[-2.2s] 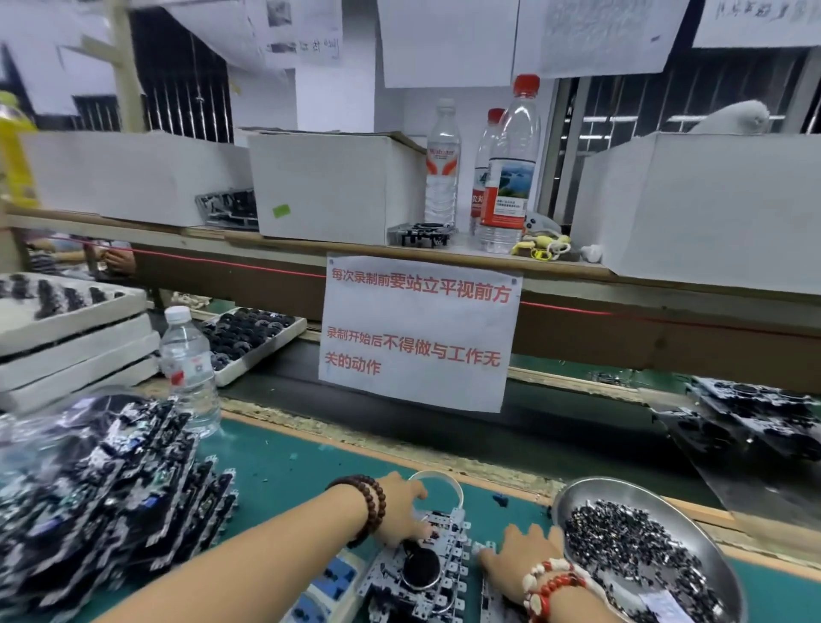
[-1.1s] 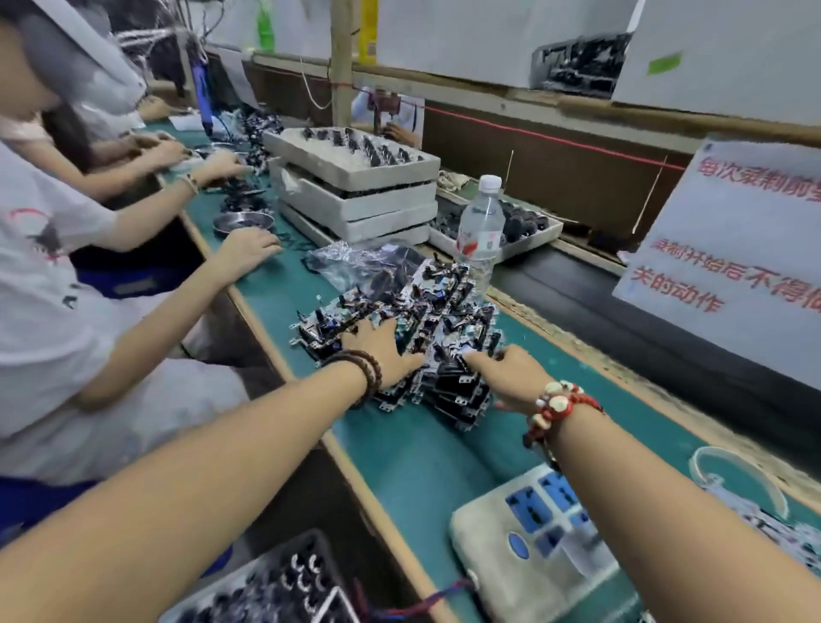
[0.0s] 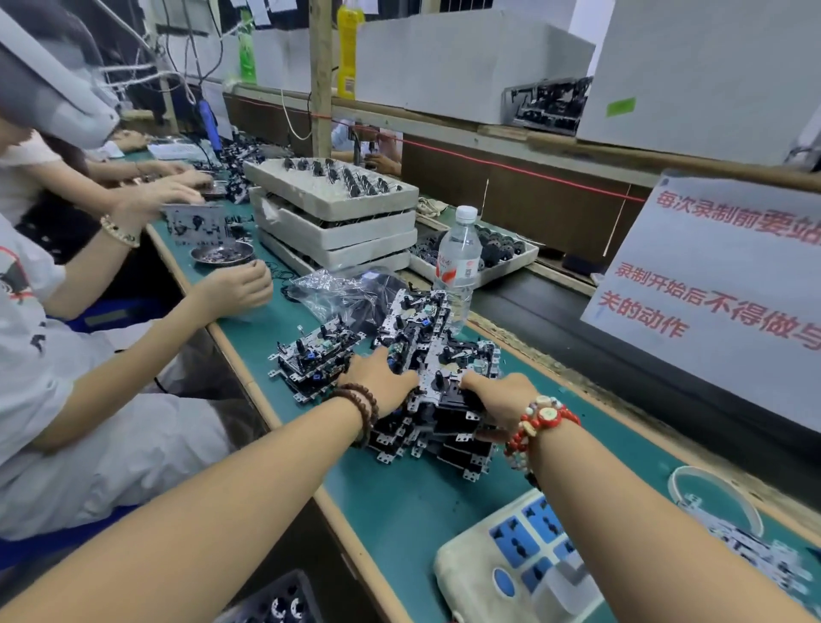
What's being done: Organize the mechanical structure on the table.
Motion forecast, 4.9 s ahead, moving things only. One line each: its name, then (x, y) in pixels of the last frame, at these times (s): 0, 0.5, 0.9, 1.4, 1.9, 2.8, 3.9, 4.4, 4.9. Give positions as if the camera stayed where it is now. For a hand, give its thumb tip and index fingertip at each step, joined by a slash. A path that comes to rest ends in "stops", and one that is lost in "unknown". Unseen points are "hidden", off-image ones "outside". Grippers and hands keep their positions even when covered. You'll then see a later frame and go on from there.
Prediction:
metal cassette mechanism with black flywheel: (404, 353) (390, 343) (398, 338) (460, 396) (449, 405) (441, 399) hidden hidden outside
metal cassette mechanism with black flywheel: (459, 383) (472, 387) (508, 379) (542, 390) (511, 392) (672, 409) outside outside outside
left hand: (415, 371)/(386, 350) (392, 340)/(391, 354) (392, 320)/(394, 328) (466, 363)/(451, 362) (455, 377)/(441, 377) (457, 371)/(448, 373) unknown
right hand: (452, 377)/(468, 401) (482, 385)/(492, 403) (520, 391)/(523, 405) (550, 399)/(549, 408) (516, 404)/(518, 410) (648, 384)/(666, 401) outside outside outside

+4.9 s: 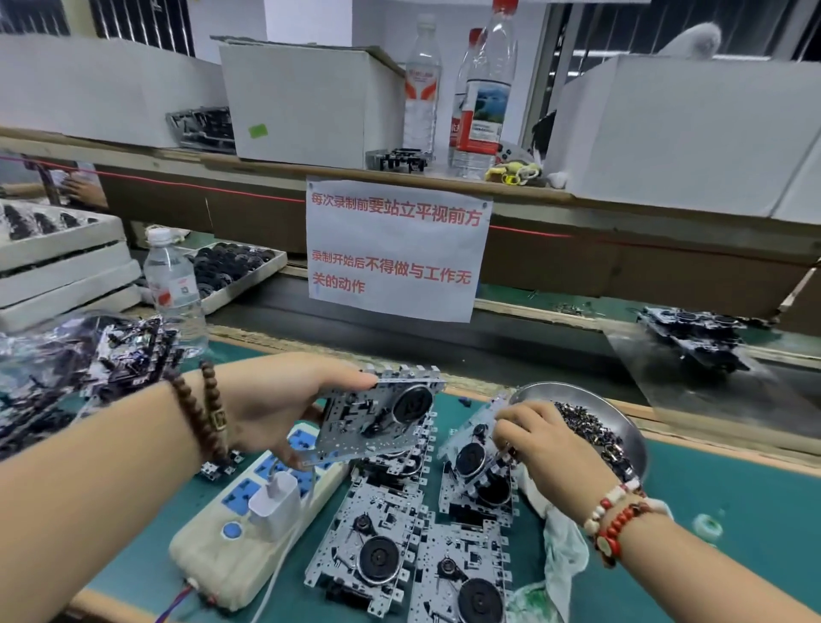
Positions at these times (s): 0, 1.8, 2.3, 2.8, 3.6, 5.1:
metal cassette mechanism with black flywheel: (378, 414) hidden hidden (386, 501) (385, 508) (386, 516)
metal cassette mechanism with black flywheel: (477, 447) (484, 464) stops
right hand: (524, 441)/(491, 434) (489, 433)/(483, 403) (440, 402)/(433, 409) (393, 478)/(402, 466) (410, 541)/(413, 552) (416, 471)/(400, 469)

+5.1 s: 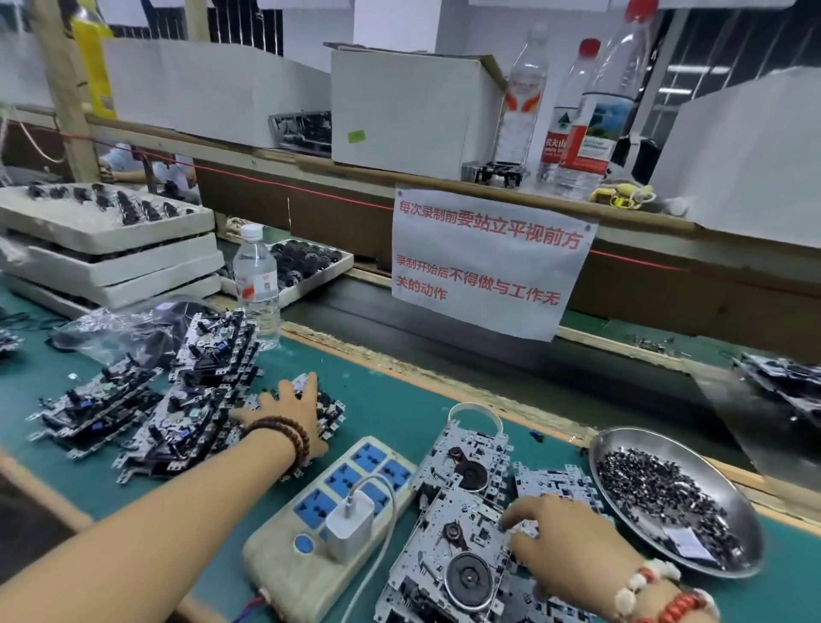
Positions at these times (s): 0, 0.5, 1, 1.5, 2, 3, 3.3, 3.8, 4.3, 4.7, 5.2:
metal cassette mechanism with black flywheel: (539, 606) (539, 606) (539, 606) outside outside outside outside outside outside outside outside
left hand: (329, 440)/(310, 369) (341, 416)/(306, 351) (339, 444)/(310, 369) (427, 453)/(411, 375) (573, 620)/(586, 561) outside/(534, 551) outside/(522, 562) outside/(522, 523) (520, 560)/(495, 446) outside/(477, 501) (555, 622)/(521, 496)
right hand: (502, 517)/(480, 509) (529, 528)/(508, 506) (560, 592)/(553, 539) (545, 613)/(574, 554) (573, 612)/(588, 572) (587, 622)/(579, 569) outside/(592, 602) outside outside outside outside

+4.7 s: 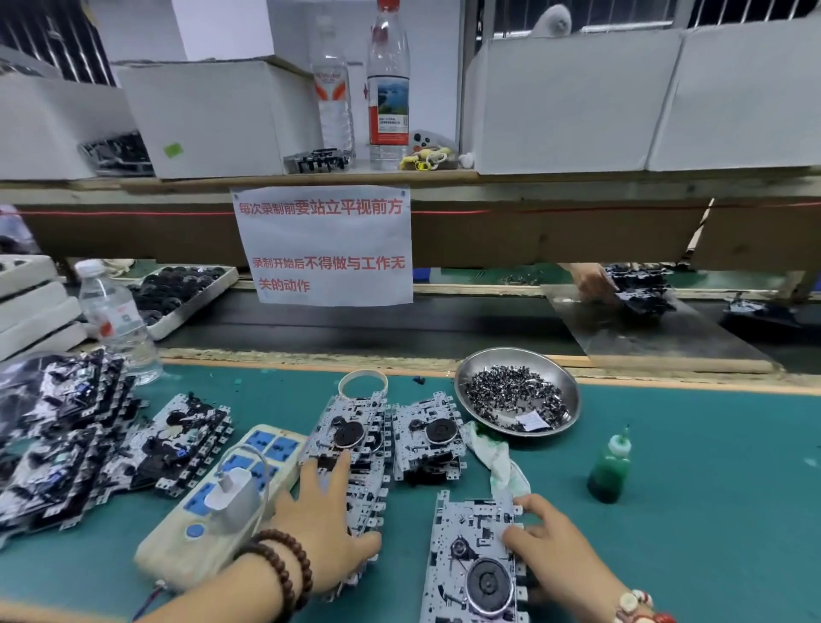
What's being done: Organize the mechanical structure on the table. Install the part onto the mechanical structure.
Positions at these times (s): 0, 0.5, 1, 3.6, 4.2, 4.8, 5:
metal cassette mechanism with black flywheel: (477, 565) (556, 566) (673, 591) (552, 502) (565, 550) (578, 570) (570, 566)
white cloth with green stains: (498, 469) (498, 469) (504, 472) (441, 493) stops
tiny black and metal part: hidden hidden hidden (507, 402) (584, 473) (616, 523) (601, 522)
left hand: (381, 524)/(347, 441) (413, 507)/(377, 424) (529, 549)/(526, 519) (581, 512)/(594, 491) (611, 555)/outside (588, 518)/(592, 486) (569, 507)/(564, 484)
right hand: (500, 531)/(500, 510) (577, 536)/(576, 511) (695, 581)/(686, 557) (508, 401)/(506, 394) (575, 475)/(587, 470) (619, 522)/(615, 526) (605, 524)/(603, 527)

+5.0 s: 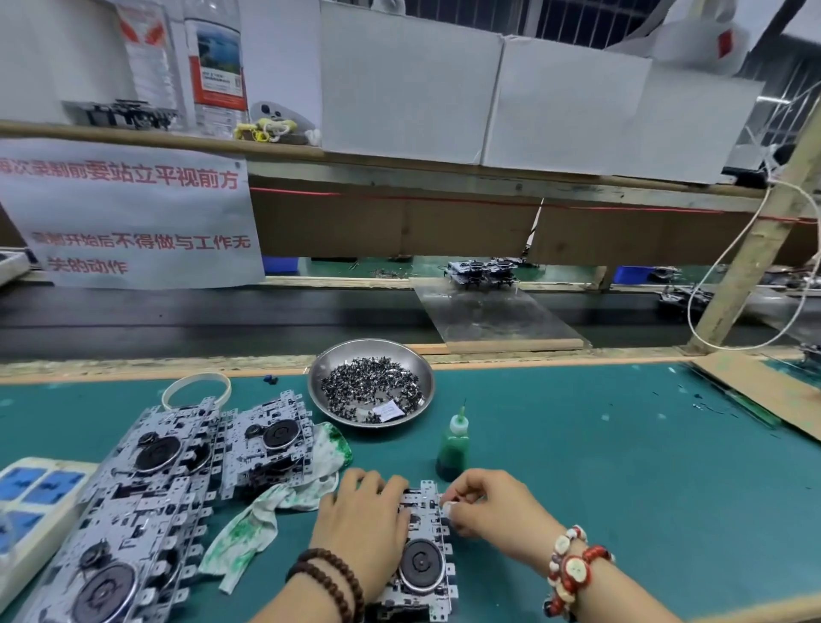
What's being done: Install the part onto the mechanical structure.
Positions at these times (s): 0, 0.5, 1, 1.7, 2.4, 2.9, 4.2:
metal cassette mechanism with black flywheel: (413, 552) (396, 528) (393, 511) stops
tiny black and metal part: (441, 502) (412, 469) (394, 452) (399, 462) (395, 465) (396, 465) (400, 459)
left hand: (412, 493)/(411, 470) (389, 468)/(383, 448) (386, 442)/(388, 437) (386, 445)/(391, 446) stops
right hand: (446, 503)/(442, 506) (415, 474)/(408, 471) (396, 459)/(392, 450) (399, 465)/(395, 467) (396, 469)/(396, 476) (395, 465)/(393, 465) (401, 458)/(398, 457)

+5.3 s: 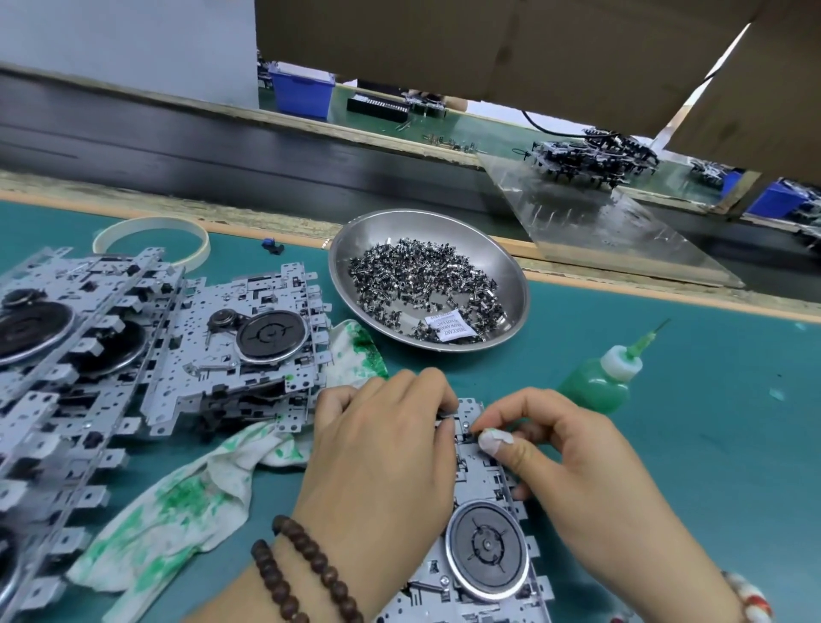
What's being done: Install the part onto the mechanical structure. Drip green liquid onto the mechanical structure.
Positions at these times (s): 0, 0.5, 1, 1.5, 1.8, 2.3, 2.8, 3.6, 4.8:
metal cassette mechanism with black flywheel: (471, 523) (471, 523) (477, 518) (476, 520) (471, 524) (470, 523) (473, 523) (481, 521) (491, 538)
green squeeze bottle with needle tip: (599, 383) (599, 383) (599, 383) (599, 383) (599, 383) (599, 383) (599, 383) (596, 400) (724, 348)
left hand: (464, 398)/(465, 399) (462, 396)/(465, 397) (473, 398)/(471, 410) (478, 406)/(472, 421) (479, 407)/(469, 423) (479, 405)/(468, 425) (473, 445)/(501, 451) (495, 417)/(523, 412) (509, 440)/(505, 427)
right hand: (468, 433)/(463, 422) (473, 430)/(473, 428) (470, 428)/(469, 418) (469, 425)/(470, 430) (466, 440)/(468, 432) (471, 437)/(470, 425) (472, 436)/(481, 417) (548, 427)/(577, 343) (718, 361)/(696, 332)

